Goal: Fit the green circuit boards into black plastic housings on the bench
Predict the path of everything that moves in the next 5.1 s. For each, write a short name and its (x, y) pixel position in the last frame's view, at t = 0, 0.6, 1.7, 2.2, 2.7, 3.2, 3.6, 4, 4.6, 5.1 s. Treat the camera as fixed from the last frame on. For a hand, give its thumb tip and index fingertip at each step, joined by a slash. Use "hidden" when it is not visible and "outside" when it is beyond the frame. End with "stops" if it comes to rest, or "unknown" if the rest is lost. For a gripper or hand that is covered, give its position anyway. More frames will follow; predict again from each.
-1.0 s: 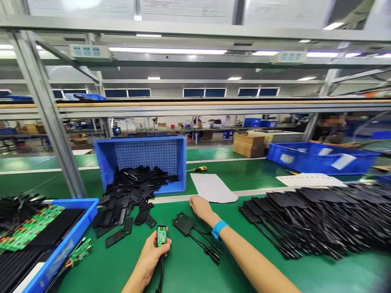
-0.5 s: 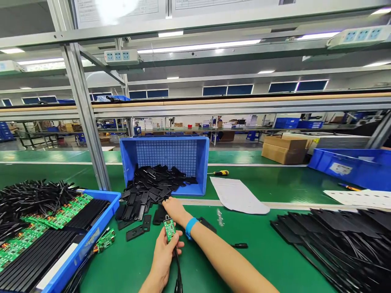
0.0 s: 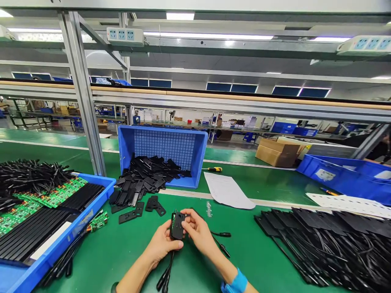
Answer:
assembled black housing with cables: (196, 216) (196, 216) hidden (304, 204) hidden hidden hidden hidden hidden hidden
green circuit board with cables: hidden hidden hidden hidden hidden (99, 221) (100, 219) (175, 232) (178, 231) (180, 225)
black plastic housing base: hidden hidden hidden hidden hidden hidden hidden (140, 208) (152, 204) (159, 211)
left hand: (186, 246)/(183, 222) (190, 240)/(186, 233) unknown
right hand: (183, 221)/(181, 214) (183, 219)/(179, 226) unknown

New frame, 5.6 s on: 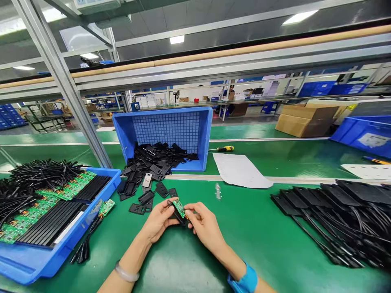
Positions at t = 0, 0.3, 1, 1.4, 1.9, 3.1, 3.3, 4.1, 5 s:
green circuit board with cables: (179, 208) (178, 207) (176, 207) (175, 210) (173, 209) (182, 223) (182, 222) (178, 213) (178, 210)
black plastic housing base: (177, 214) (174, 207) (175, 208) (175, 211) (173, 210) (182, 225) (182, 225) (177, 216) (177, 213)
left hand: (175, 207)/(178, 199) (175, 205)/(177, 196) (178, 207)/(177, 197) (180, 206)/(179, 202) (177, 204)/(174, 200) (191, 220)/(188, 222) (190, 223)/(189, 224) (187, 216)/(185, 214) (188, 221)/(185, 210)
right hand: (186, 210)/(183, 211) (187, 214)/(179, 210) (185, 218)/(175, 211) (184, 219)/(176, 211) (181, 218)/(184, 227) (186, 216)/(182, 217) (185, 216)/(182, 219) (216, 193)/(214, 196) (192, 194)/(188, 196)

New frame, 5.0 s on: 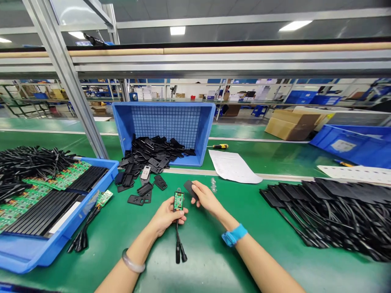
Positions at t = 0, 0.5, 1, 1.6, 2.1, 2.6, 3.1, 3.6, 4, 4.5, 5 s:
black plastic housing base: (178, 203) (184, 207) (184, 207) (184, 199) (199, 195) (204, 198) stops
black plastic housing cover: (191, 190) (187, 207) (186, 205) (186, 199) (199, 195) (204, 197) stops
green circuit board with cables: (104, 198) (104, 198) (104, 198) (104, 198) (104, 198) (101, 200) (183, 199) (180, 194) (177, 197) (176, 198) (174, 199)
black plastic housing base: hidden hidden hidden hidden hidden (145, 191) (147, 190) (170, 193) (171, 196) (174, 198) (174, 199)
left hand: (188, 211)/(184, 201) (194, 225)/(191, 207) (195, 216)/(193, 206) (196, 225)/(188, 194) (133, 198)/(136, 189) (91, 213)/(94, 207) (150, 198)/(151, 190) (176, 190)/(175, 194) (178, 199)/(174, 187) (181, 199)/(176, 187) (180, 198)/(178, 191)
right hand: (191, 187)/(186, 189) (191, 197)/(189, 197) (191, 195)/(190, 194) (185, 205)/(186, 190) (197, 207)/(191, 197) (188, 212)/(182, 206) (185, 206)/(179, 209) (188, 202)/(185, 197) (186, 204)/(186, 203) (184, 205)/(185, 204) (183, 206)/(182, 208)

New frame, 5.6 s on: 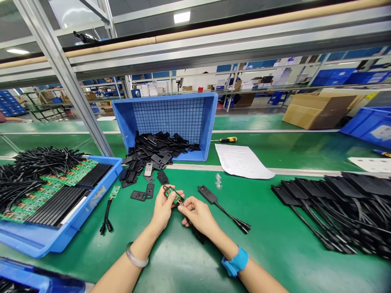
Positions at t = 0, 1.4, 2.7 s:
green circuit board with cables: (173, 197) (180, 206) (184, 212)
black plastic housing base: (173, 198) (179, 209) (181, 213)
left hand: (178, 192)/(174, 188) (188, 210)/(190, 208) (186, 218)/(188, 216)
right hand: (177, 206)/(184, 209) (187, 203)/(182, 203) (185, 209)/(183, 209)

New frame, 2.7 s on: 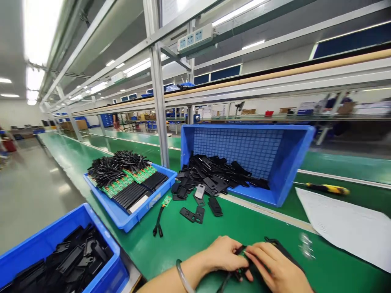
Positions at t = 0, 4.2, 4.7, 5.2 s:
green circuit board with cables: (243, 259) hidden (225, 220) (241, 236)
black plastic housing base: (241, 257) hidden (225, 223) (241, 238)
black plastic housing cover: hidden (224, 200) (251, 230) (260, 241)
right hand: (251, 255)/(245, 254) (228, 209)/(228, 199) (261, 237)/(255, 228) (268, 237)/(261, 238)

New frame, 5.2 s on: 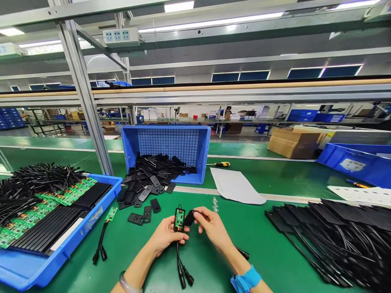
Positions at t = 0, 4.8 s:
black plastic housing base: (179, 222) (170, 219)
black plastic housing cover: (190, 218) (171, 216)
left hand: (190, 237)/(187, 221) (176, 226)/(175, 216)

